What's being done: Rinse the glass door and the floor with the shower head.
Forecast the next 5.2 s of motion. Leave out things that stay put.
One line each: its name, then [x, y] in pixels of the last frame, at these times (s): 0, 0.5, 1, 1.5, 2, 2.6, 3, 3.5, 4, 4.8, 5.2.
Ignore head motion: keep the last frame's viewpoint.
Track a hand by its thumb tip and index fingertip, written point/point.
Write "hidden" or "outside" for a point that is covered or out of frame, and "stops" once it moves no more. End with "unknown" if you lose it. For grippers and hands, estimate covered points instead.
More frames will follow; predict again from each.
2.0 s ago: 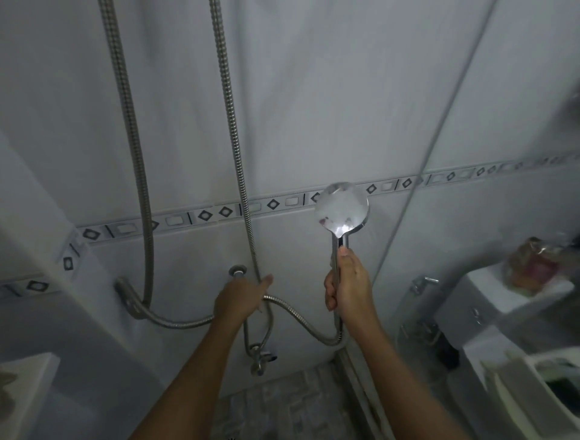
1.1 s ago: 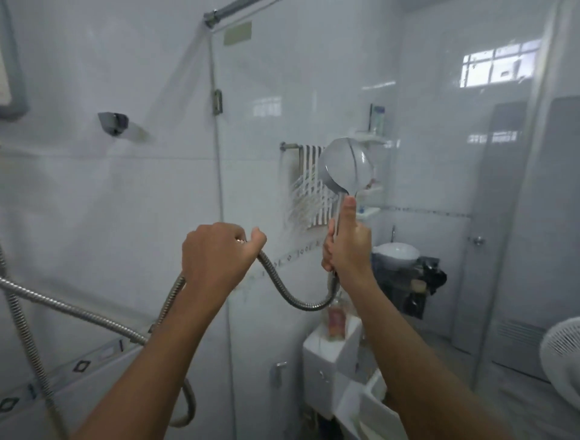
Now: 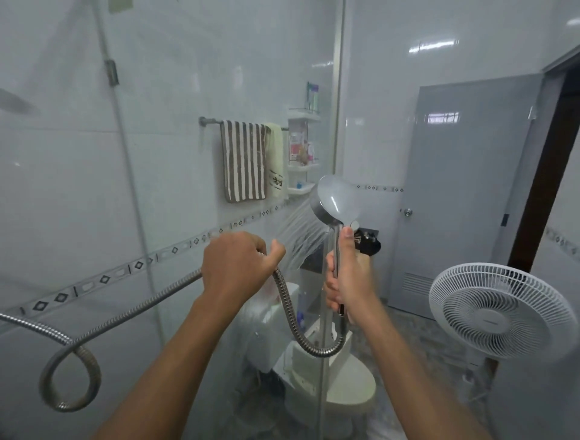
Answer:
chrome shower head: [335, 209] [319, 141] [284, 13] outside [147, 6] [238, 116] [276, 229] [304, 296] [310, 324] [241, 202] [232, 84]
flexible metal shower hose: [190, 279] [168, 230] [194, 117] [119, 96] [93, 109] [174, 200] [141, 335] [171, 413] [179, 438] [100, 329] [173, 169]
left hand: [273, 241]/[257, 268] [243, 178]/[226, 211] [166, 71]/[159, 109] [90, 61]/[81, 92] [64, 75]/[57, 107] [161, 173]/[142, 203] [210, 281]/[190, 307] [245, 353]/[223, 386] [255, 380]/[235, 413] [171, 259]/[153, 288] [155, 141]/[140, 167]
right hand: [348, 226]/[327, 266] [331, 156]/[312, 200] [285, 36]/[268, 89] [194, 2]/[190, 54] [153, 23]/[156, 70] [243, 130]/[236, 172] [283, 242]/[272, 280] [312, 313]/[306, 354] [318, 340]/[315, 381] [246, 219]/[238, 256] [238, 100]/[230, 142]

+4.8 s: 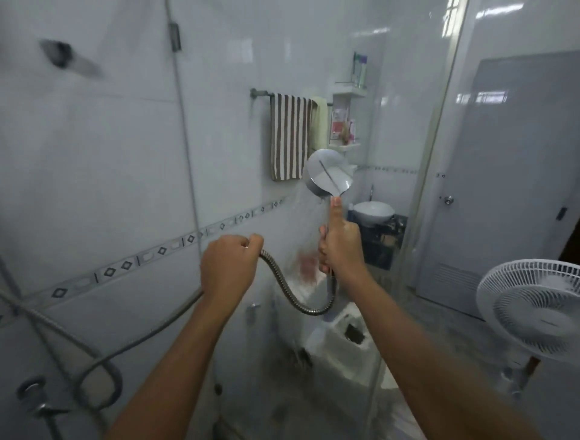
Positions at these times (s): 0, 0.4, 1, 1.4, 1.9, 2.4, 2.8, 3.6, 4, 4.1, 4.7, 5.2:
chrome shower head: [329, 181] [342, 45] outside [275, 66] [276, 207] [225, 378] outside outside outside outside outside [314, 427]
flexible metal shower hose: [192, 301] [265, 141] [208, 65] [219, 140] [242, 281] outside outside outside outside outside outside outside
left hand: [253, 236]/[239, 264] [246, 110]/[234, 137] [189, 26]/[175, 57] [208, 110]/[185, 124] [228, 256]/[211, 270] outside outside outside outside outside outside outside
right hand: [335, 199]/[321, 237] [348, 63]/[325, 113] outside/[272, 33] [281, 79]/[270, 123] [282, 218]/[268, 250] [234, 390]/[229, 438] outside outside outside outside outside outside

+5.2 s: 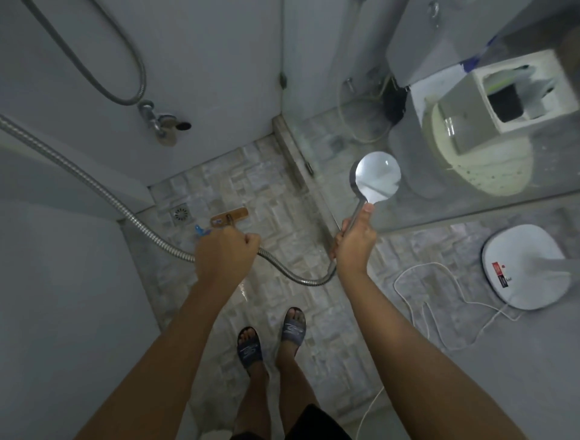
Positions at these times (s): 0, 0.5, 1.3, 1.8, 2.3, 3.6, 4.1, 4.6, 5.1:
chrome shower head: [374, 183] [354, 140] [340, 148] [303, 246] [227, 286] [100, 212] [178, 252] [254, 225] [252, 140]
flexible metal shower hose: [181, 255] [165, 234] [114, 246] [88, 328] [21, 399] outside outside outside outside
left hand: [247, 234]/[237, 257] [231, 207]/[230, 233] [185, 215]/[182, 239] [161, 302]/[154, 326] [110, 356]/[98, 393] outside [37, 355]/[33, 398] [97, 320]/[89, 359] [81, 249]/[68, 277]
right hand: [369, 203]/[340, 230] [346, 162]/[320, 191] [330, 165]/[299, 189] [298, 261]/[270, 281] [229, 302]/[206, 336] [114, 238]/[84, 278] [186, 273]/[162, 314] [254, 249]/[226, 281] [249, 163]/[221, 196]

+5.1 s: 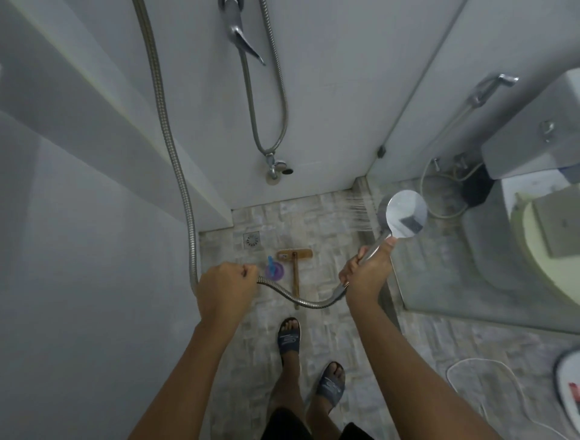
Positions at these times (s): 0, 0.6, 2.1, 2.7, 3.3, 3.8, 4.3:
chrome shower head: [401, 219] [352, 168] [227, 249] [240, 330] [330, 313] [431, 304] [505, 271]
flexible metal shower hose: [193, 272] [174, 225] [73, 399] outside [167, 393] [253, 338] [305, 286]
left hand: [244, 268]/[241, 291] [217, 227]/[214, 246] [142, 367]/[142, 404] [168, 417]/outside [233, 380]/[228, 409] [310, 338]/[305, 364] [358, 289]/[353, 314]
right hand: [393, 236]/[358, 255] [344, 185]/[318, 207] [237, 266]/[222, 309] [248, 349]/[240, 391] [330, 334]/[314, 369] [430, 323]/[405, 355] [504, 291]/[456, 316]

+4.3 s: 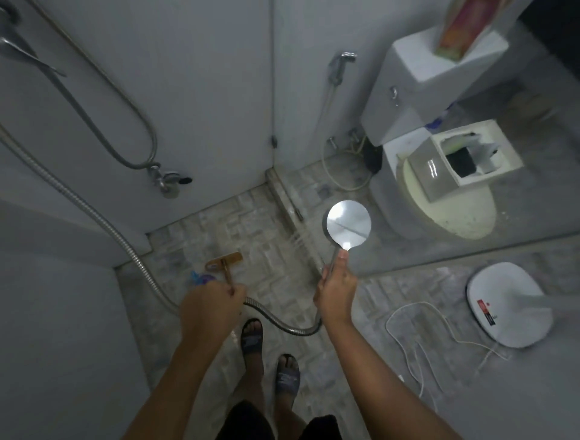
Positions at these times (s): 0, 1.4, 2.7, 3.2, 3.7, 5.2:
chrome shower head: [347, 230] [215, 118] [256, 193] [284, 268] [213, 315] [236, 60]
flexible metal shower hose: [166, 299] [47, 234] [54, 327] [77, 416] outside [6, 155]
left hand: [230, 284]/[224, 311] [109, 219]/[106, 243] [124, 299]/[117, 326] [156, 371]/[151, 405] [116, 414]/outside [100, 135]/[82, 182]
right hand: [345, 248]/[324, 281] [216, 136]/[198, 167] [255, 212]/[231, 242] [279, 287]/[260, 319] [219, 329]/[210, 370] [239, 82]/[236, 136]

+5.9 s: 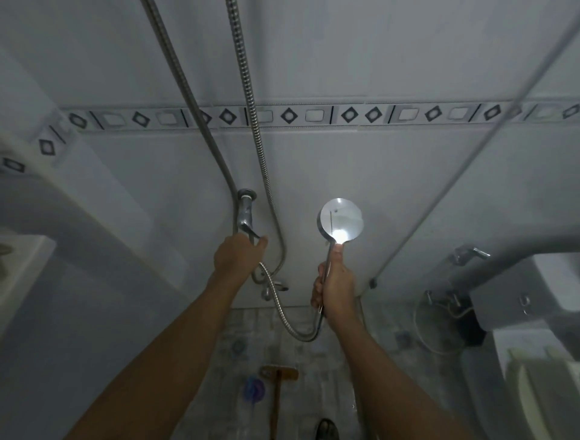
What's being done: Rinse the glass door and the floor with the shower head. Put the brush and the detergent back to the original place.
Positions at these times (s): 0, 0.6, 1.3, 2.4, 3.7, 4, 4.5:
chrome shower head: [340, 226] [312, 219] [334, 199] hidden hidden hidden hidden
flexible metal shower hose: [263, 269] [253, 277] [253, 272] [252, 82] outside outside [284, 8]
chrome faucet lever: [249, 230] [246, 226] [233, 241] stops
left hand: [269, 233]/[249, 254] [247, 237]/[231, 258] [242, 233]/[229, 258] [235, 20]/[235, 113] outside outside [310, 6]/outside
right hand: [339, 243]/[322, 274] [315, 230]/[314, 267] [333, 215]/[324, 258] unknown

